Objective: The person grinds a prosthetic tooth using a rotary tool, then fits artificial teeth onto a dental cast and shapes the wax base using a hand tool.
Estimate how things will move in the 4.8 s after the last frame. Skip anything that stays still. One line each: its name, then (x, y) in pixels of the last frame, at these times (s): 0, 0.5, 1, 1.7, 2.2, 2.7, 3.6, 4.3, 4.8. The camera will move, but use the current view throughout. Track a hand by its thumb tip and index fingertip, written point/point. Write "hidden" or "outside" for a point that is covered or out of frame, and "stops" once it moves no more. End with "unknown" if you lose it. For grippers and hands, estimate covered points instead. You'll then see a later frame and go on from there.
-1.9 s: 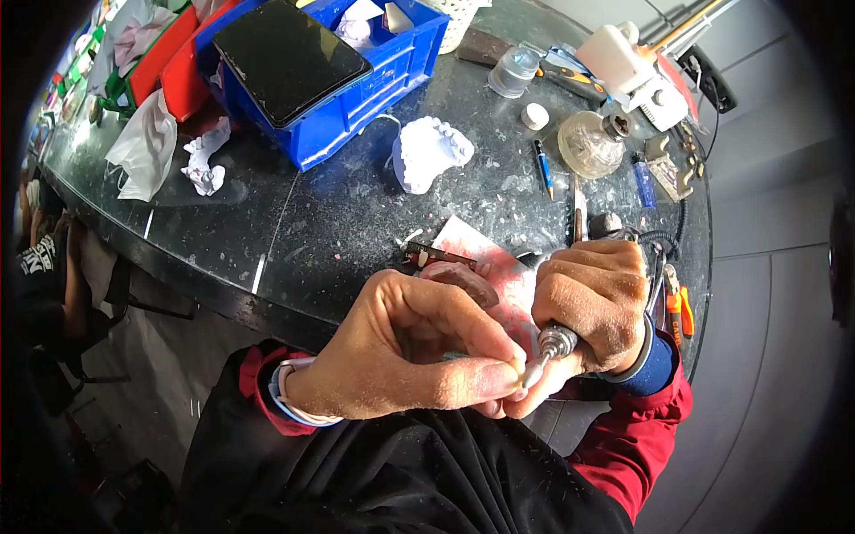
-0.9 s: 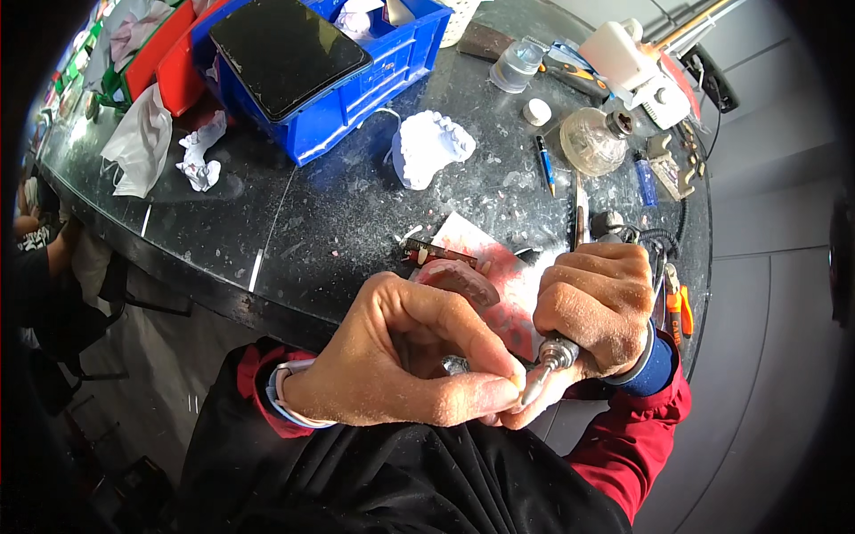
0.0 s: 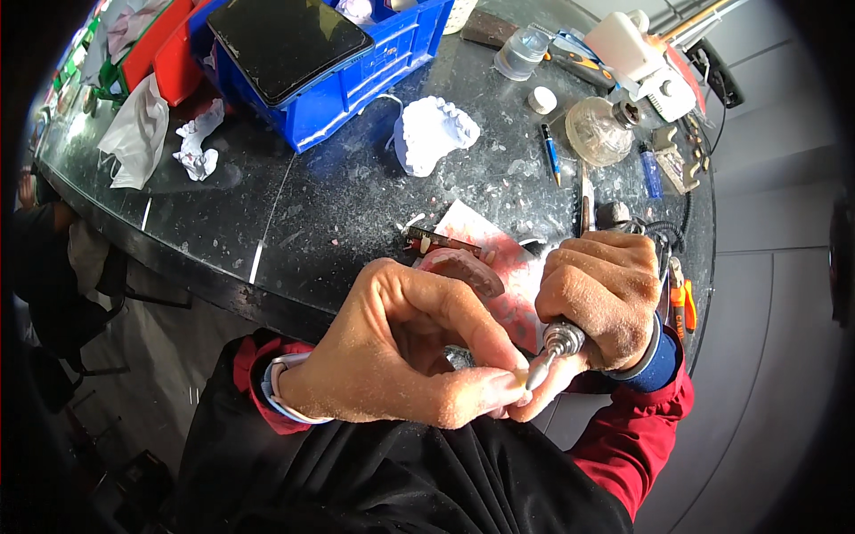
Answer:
rotary grinding handpiece: (565, 338) (571, 321) (568, 324) (566, 321) (566, 326) (578, 337) (557, 303) (558, 299) (558, 295)
ivory prosthetic tooth: (521, 379) (522, 363) (519, 365) (522, 367) (521, 366) (518, 360) (511, 314) stops
left hand: (499, 391)/(502, 368) (502, 378)/(493, 359) (498, 378)/(487, 357) (501, 387)/(495, 364) (498, 381)/(494, 360) (489, 388)/(499, 364) (496, 325)/(481, 310) (487, 318)/(486, 313) (483, 315)/(483, 312)
right hand: (506, 411)/(528, 295) (508, 395)/(552, 290) (506, 391)/(557, 290) (505, 400)/(559, 301) (499, 398)/(559, 299) (512, 408)/(557, 302) (490, 359)/(551, 296) (487, 353)/(563, 291) (486, 343)/(557, 286)

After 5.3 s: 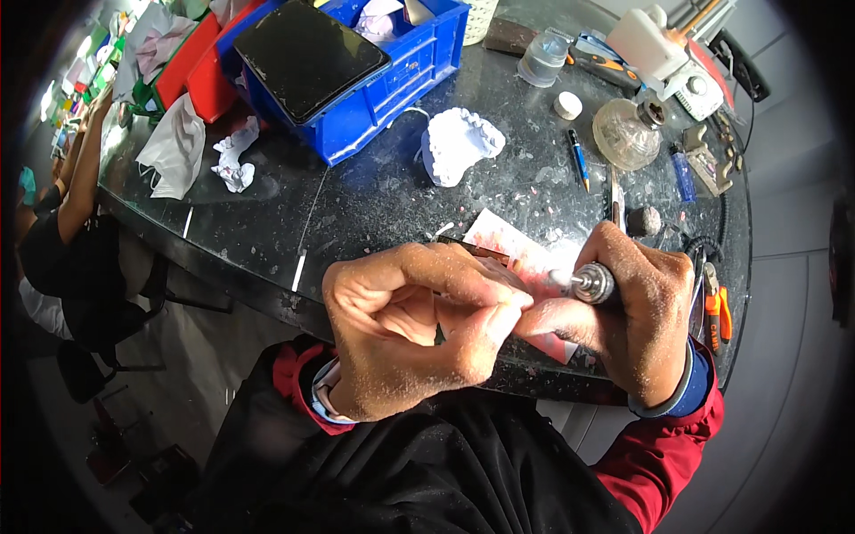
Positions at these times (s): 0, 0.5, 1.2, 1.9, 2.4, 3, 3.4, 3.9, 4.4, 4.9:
rotary grinding handpiece: (594, 282) (733, 254) (786, 197) (721, 138) stops
ivory prosthetic tooth: (518, 300) (491, 298) (449, 298) (488, 317) hidden hidden hidden (523, 351) (512, 353) (518, 365)
pink dental cast with wax base: (495, 281) (495, 281) (495, 281) (495, 281) (495, 281) (467, 284) (467, 283) (510, 318) (504, 325) (508, 335)
left hand: (494, 306)/(496, 299) (467, 303)/(450, 291) (435, 304)/(446, 239) (459, 321)/(454, 195) (462, 433)/(446, 371) (459, 302)/(444, 259) (447, 307)/(453, 281) (499, 343)/(488, 317) (499, 344)/(481, 327) (503, 353)/(489, 338)
right hand: (517, 335)/(596, 280) (644, 246)/(705, 236) (783, 202)/(792, 166) (757, 136)/(758, 125) (511, 448)/(490, 426) (555, 311)/(563, 293) (550, 344)/(558, 334) (521, 369)/(527, 368) (509, 358)/(527, 347) (514, 365)/(529, 356)

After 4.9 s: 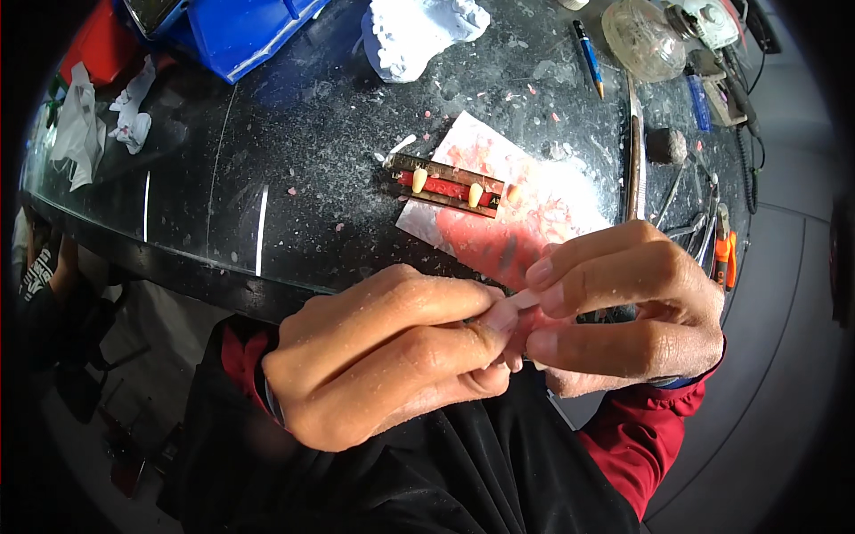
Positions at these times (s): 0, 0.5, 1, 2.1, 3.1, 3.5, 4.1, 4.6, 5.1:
ivory prosthetic tooth: (533, 357) (545, 381) (556, 383) (557, 389) (428, 313) (435, 308) (441, 342) (512, 322) (527, 345)
ivory prosthetic tooth: (513, 194) (513, 194) (513, 194) (513, 194) (513, 194) (506, 193) (564, 174) (554, 260) (533, 353)
pink dental cast with wax base: (521, 322) (514, 345) (528, 346) (532, 351) (417, 258) (389, 246) (391, 282) (487, 286) (522, 300)
left hand: (506, 334)/(487, 318) (520, 361)/(529, 363) (506, 361)/(531, 375) (529, 355)/(549, 387) (402, 300)/(327, 267) (401, 295)/(340, 281) (400, 317)/(333, 324) (480, 331)/(444, 291) (503, 354)/(490, 295)
right hand: (523, 351)/(549, 344) (525, 397)/(546, 359) (538, 402)/(561, 344) (538, 391)/(562, 364) (582, 214)/(578, 196) (542, 212)/(535, 191) (578, 201)/(589, 181) (556, 363)/(581, 388) (544, 357)/(560, 360)

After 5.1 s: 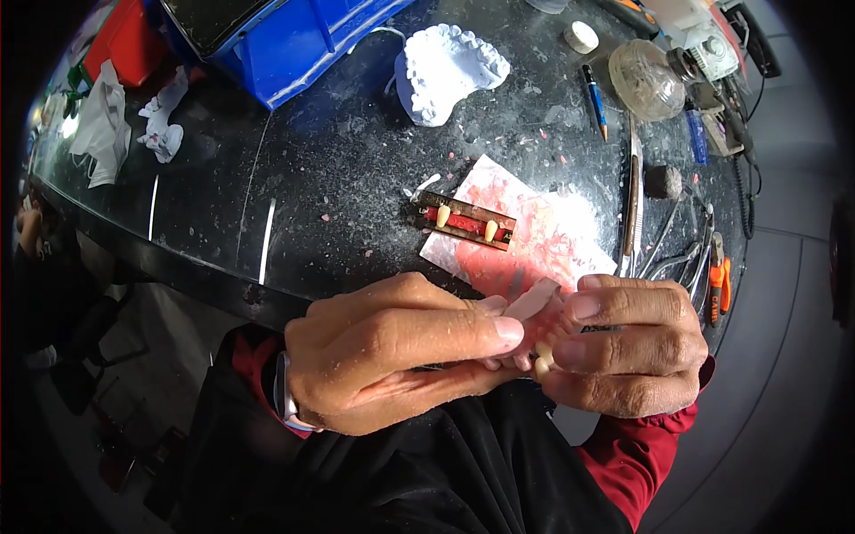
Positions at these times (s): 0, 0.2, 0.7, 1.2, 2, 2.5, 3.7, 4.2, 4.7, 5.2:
ivory prosthetic tooth: (536, 359) (540, 367) hidden hidden hidden hidden (534, 328) (535, 330) (533, 323) (559, 332)
ivory prosthetic tooth: (541, 364) (548, 359) (545, 370) (547, 379) (541, 373) hidden (556, 330) (554, 331) (553, 323) (577, 326)
pink dental cast with wax base: (534, 320) (536, 326) (538, 328) (534, 346) (529, 340) (513, 365) (512, 347) (510, 347) (513, 342) (540, 327)
left hand: (513, 368)/(509, 317) (511, 370)/(510, 324) (518, 376)/(495, 332) (515, 385)/(512, 341) (516, 378)/(504, 337) (509, 389)/(487, 334) (517, 362)/(500, 327) (507, 366)/(493, 331) (509, 359)/(497, 331) (507, 378)/(494, 334)
right hand: (548, 372)/(562, 374) (539, 367)/(553, 384) (524, 377)/(554, 369) (534, 416)/(544, 360) (518, 386)/(553, 365) (529, 385)/(547, 364) (532, 346)/(550, 315) (531, 342)/(546, 315) (533, 344)/(550, 306) (562, 319)/(581, 265)

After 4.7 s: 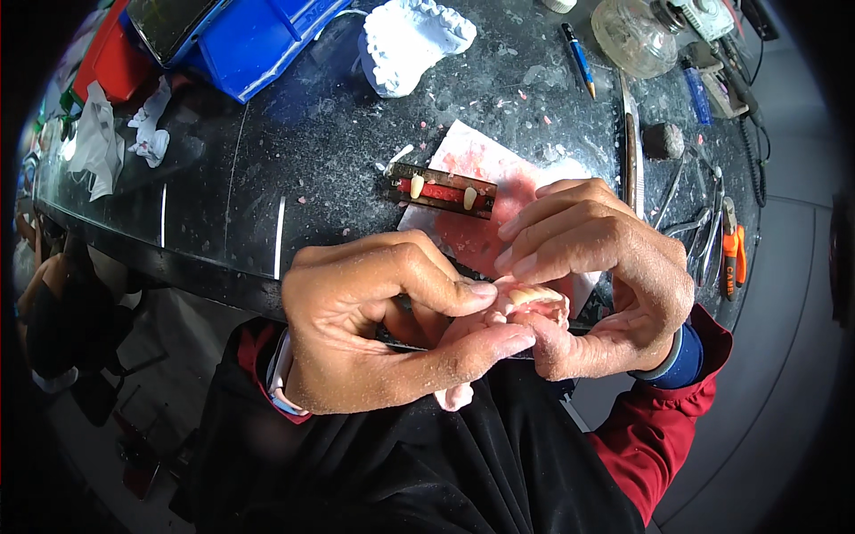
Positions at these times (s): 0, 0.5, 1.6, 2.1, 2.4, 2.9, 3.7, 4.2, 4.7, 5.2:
ivory prosthetic tooth: (518, 296) (545, 305) (530, 274) (480, 251) (493, 279) (533, 302) (539, 307) (548, 307) (512, 278) (474, 308)
ivory prosthetic tooth: (533, 294) (554, 291) (549, 281) (501, 255) (513, 280) (550, 302) (555, 306) (564, 303) (530, 276) (486, 305)
pink dental cast with wax base: (497, 319) (523, 300) (503, 258) (464, 239) (470, 258) (499, 280) (502, 281) (506, 282) (477, 265) (444, 298)
left hand: (496, 339)/(476, 307) (488, 359)/(465, 308) (504, 333)/(457, 150) (473, 323)/(408, 142) (471, 351)/(417, 148) (515, 354)/(455, 156) (512, 359)/(449, 160) (537, 349)/(454, 162) (503, 336)/(433, 173) (458, 340)/(449, 287)
right hand: (521, 321)/(535, 277) (551, 291)/(568, 228) (586, 309)/(577, 269) (589, 265)/(593, 250) (595, 245)/(586, 223) (556, 334)/(566, 284) (562, 348)/(575, 276) (560, 327)/(571, 285) (528, 335)/(543, 251) (487, 342)/(487, 290)

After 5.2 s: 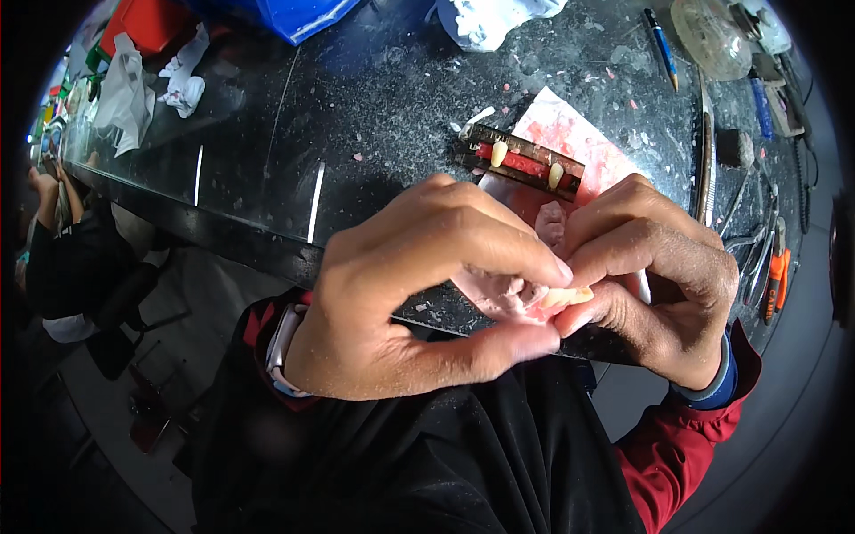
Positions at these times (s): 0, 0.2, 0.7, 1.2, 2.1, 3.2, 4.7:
ivory prosthetic tooth: (553, 298) (549, 285) (545, 293) (542, 294) (528, 299) (557, 306) hidden
ivory prosthetic tooth: (568, 296) (564, 284) (561, 289) (557, 291) (546, 300) (574, 307) hidden
pink dental cast with wax base: (521, 283) (515, 268) (513, 271) (511, 274) (523, 285) (537, 296) (480, 230)
left hand: (528, 332)/(533, 271) (531, 312)/(533, 263) (535, 318)/(523, 277) (526, 324)/(518, 280) (506, 344)/(494, 250) (547, 373)/(519, 274) (463, 300)/(462, 191)
right hand: (562, 338)/(569, 279) (558, 332)/(570, 269) (559, 321)/(566, 279) (556, 335)/(563, 276) (628, 327)/(619, 285) (596, 332)/(601, 295) (729, 210)/(711, 179)

